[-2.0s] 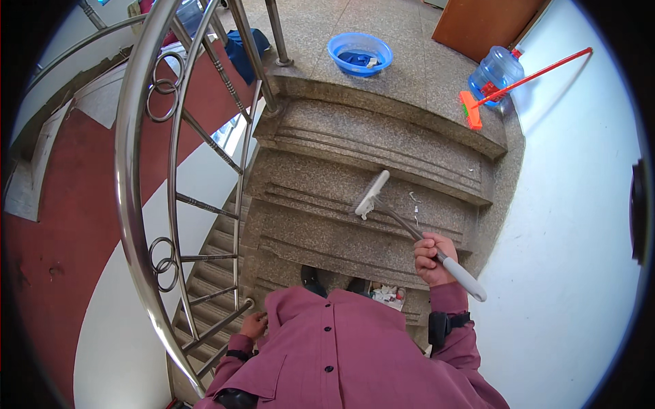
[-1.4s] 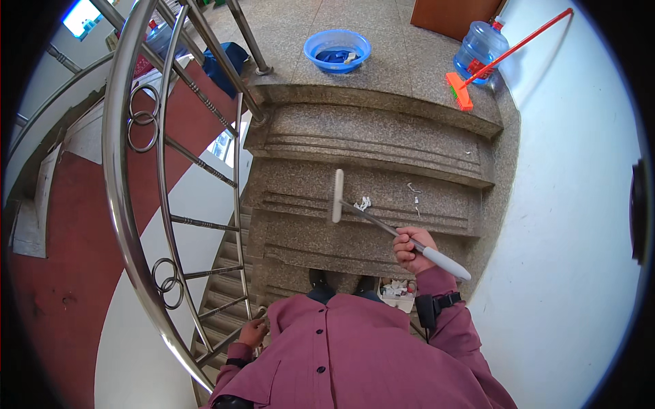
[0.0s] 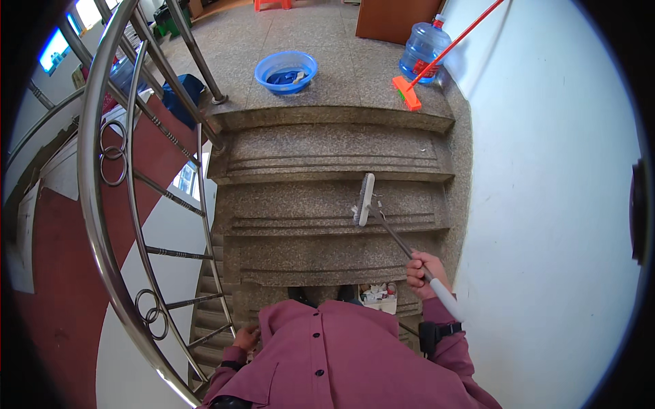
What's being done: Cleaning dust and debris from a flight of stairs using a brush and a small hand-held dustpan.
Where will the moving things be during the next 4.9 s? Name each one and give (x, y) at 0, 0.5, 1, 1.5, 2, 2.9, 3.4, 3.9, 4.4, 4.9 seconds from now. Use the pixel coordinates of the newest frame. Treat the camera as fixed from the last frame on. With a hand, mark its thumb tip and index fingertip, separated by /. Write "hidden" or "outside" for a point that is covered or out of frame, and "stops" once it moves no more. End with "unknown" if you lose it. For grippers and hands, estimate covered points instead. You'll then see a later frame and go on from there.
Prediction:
grey broom with metal handle: (396, 238) (397, 243) (408, 244) (418, 242) (411, 236) (435, 216) (432, 200) (435, 207) (438, 202) (439, 202)
left hand: (261, 329)/(260, 325) (253, 330)/(254, 323) (255, 330)/(254, 325) (257, 306)/(255, 301) (384, 284)/(385, 264) (390, 236)/(392, 220) (389, 200)/(392, 191) (388, 208)/(395, 198) (401, 202)/(407, 193) (403, 202)/(410, 194)
right hand: (415, 252)/(417, 254) (412, 263)/(412, 260) (419, 266)/(416, 259) (415, 262)/(416, 256) (390, 252)/(392, 249) (422, 324)/(429, 323) (419, 338)/(428, 336) (425, 335)/(429, 333) (424, 334)/(428, 332) (428, 347)/(425, 351)

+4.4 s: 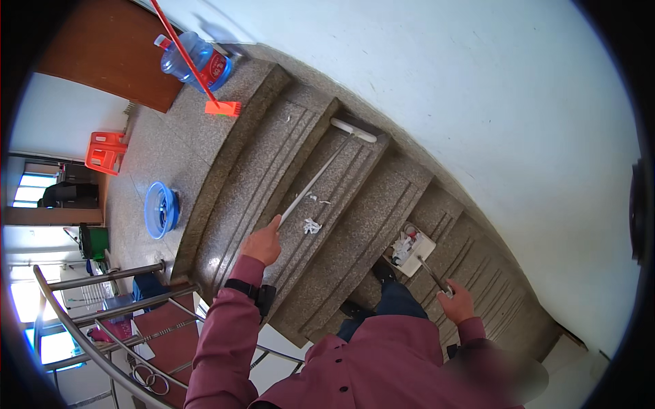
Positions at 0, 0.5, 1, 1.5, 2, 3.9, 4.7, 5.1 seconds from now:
grey broom with metal handle: (313, 181) (310, 185) (293, 224) (275, 262) (264, 294) (285, 294) (285, 300) (288, 281)
beige long-handled dustpan: (411, 252) (413, 254) (413, 254) (377, 245) (361, 254) (362, 248) stops
left hand: (277, 235)/(277, 216) (278, 234)/(280, 216) (273, 276)/(273, 255) (263, 314)/(260, 294) (258, 340)/(253, 322) (291, 347)/(284, 329) (299, 354)/(289, 337) (293, 332)/(287, 314)
right hand: (439, 294)/(447, 281) (451, 308)/(456, 308) (460, 330)/(462, 332) (424, 314)/(428, 318) (383, 299)/(392, 304) (360, 274)/(375, 280) (364, 269)/(375, 274) (364, 270)/(375, 276)

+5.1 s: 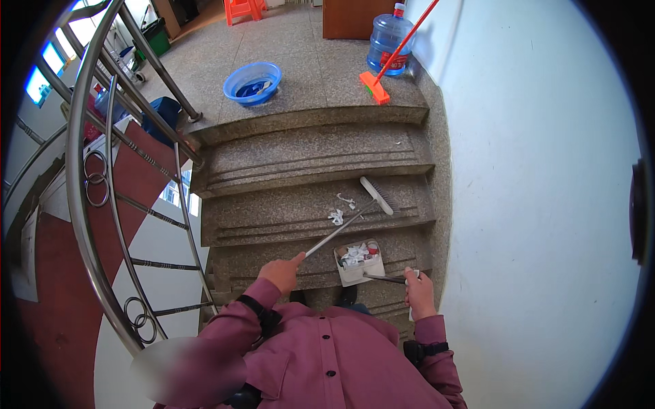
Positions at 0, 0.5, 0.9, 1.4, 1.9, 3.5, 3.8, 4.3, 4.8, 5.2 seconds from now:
grey broom with metal handle: (336, 232) (308, 239) (301, 241) (290, 248) (264, 261) (283, 267) (277, 267) (278, 273) (280, 265) (323, 229)
thin white paper strip: (347, 200) (359, 212) (356, 211) stops
left hand: (295, 272)/(302, 253) (269, 286)/(273, 268) (263, 292)/(266, 275) (252, 301)/(252, 285) (231, 330)/(225, 326) (259, 321)/(263, 311) (255, 325)/(260, 315) (254, 331)/(259, 320) (249, 327)/(254, 317) (308, 270)/(307, 260)
right hand: (409, 269)/(408, 280) (408, 266)/(407, 278) (408, 267)/(406, 277) (407, 268)/(408, 280) (403, 272)/(403, 284) (403, 283)/(400, 292) (401, 283)/(399, 292) (406, 293)/(402, 302) stops

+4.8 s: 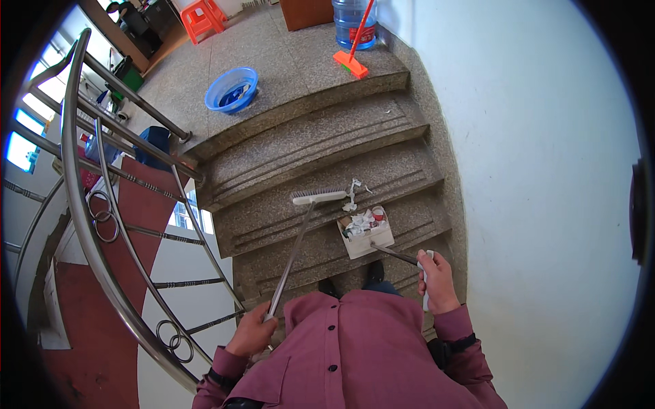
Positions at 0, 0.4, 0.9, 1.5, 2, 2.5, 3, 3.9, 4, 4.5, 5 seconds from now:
grey broom with metal handle: (294, 253) (329, 208) (329, 208) (326, 227) (319, 232) (324, 208) (347, 205) (385, 193) (389, 184) (355, 197) (325, 234)
beige long-handled dustpan: (366, 234) (377, 231) (386, 231) (382, 231) (375, 231) (371, 233) (385, 231) (397, 219) (395, 216) (394, 215) (379, 226)
left hand: (276, 321)/(280, 310) (324, 251)/(321, 243) (315, 259)/(317, 247) (303, 275)/(305, 253) (303, 277)/(301, 260) (316, 249)/(318, 246) (340, 248)/(343, 243) (361, 232)/(364, 211) (362, 218)/(366, 199) (326, 234)/(327, 223) (294, 284)/(296, 267)
right hand: (422, 252)/(423, 263) (422, 250)/(421, 260) (425, 248)/(425, 257) (424, 246)/(424, 253) (420, 245)/(420, 252) (419, 248)/(420, 254) (423, 249)/(425, 256) (431, 243)/(433, 249) (428, 243)/(431, 247) (430, 243)/(431, 246) (422, 251)/(423, 253)

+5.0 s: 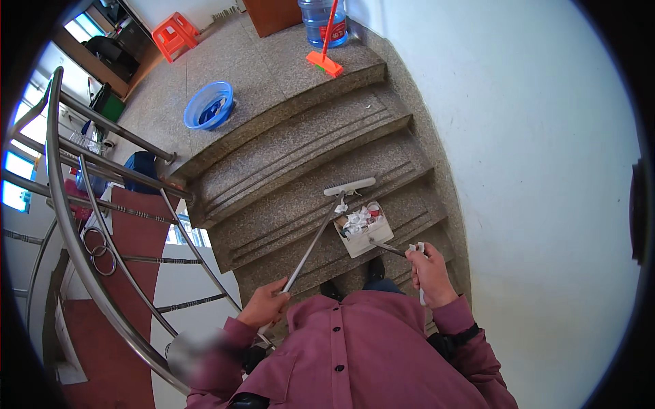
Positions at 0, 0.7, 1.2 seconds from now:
grey broom with metal handle: (313, 243) (306, 261) (309, 284)
crumpled white paper scrap: (341, 208) (339, 211) (349, 227)
left hand: (287, 298)/(288, 280) (291, 317)/(285, 300) (284, 342)/(286, 322)

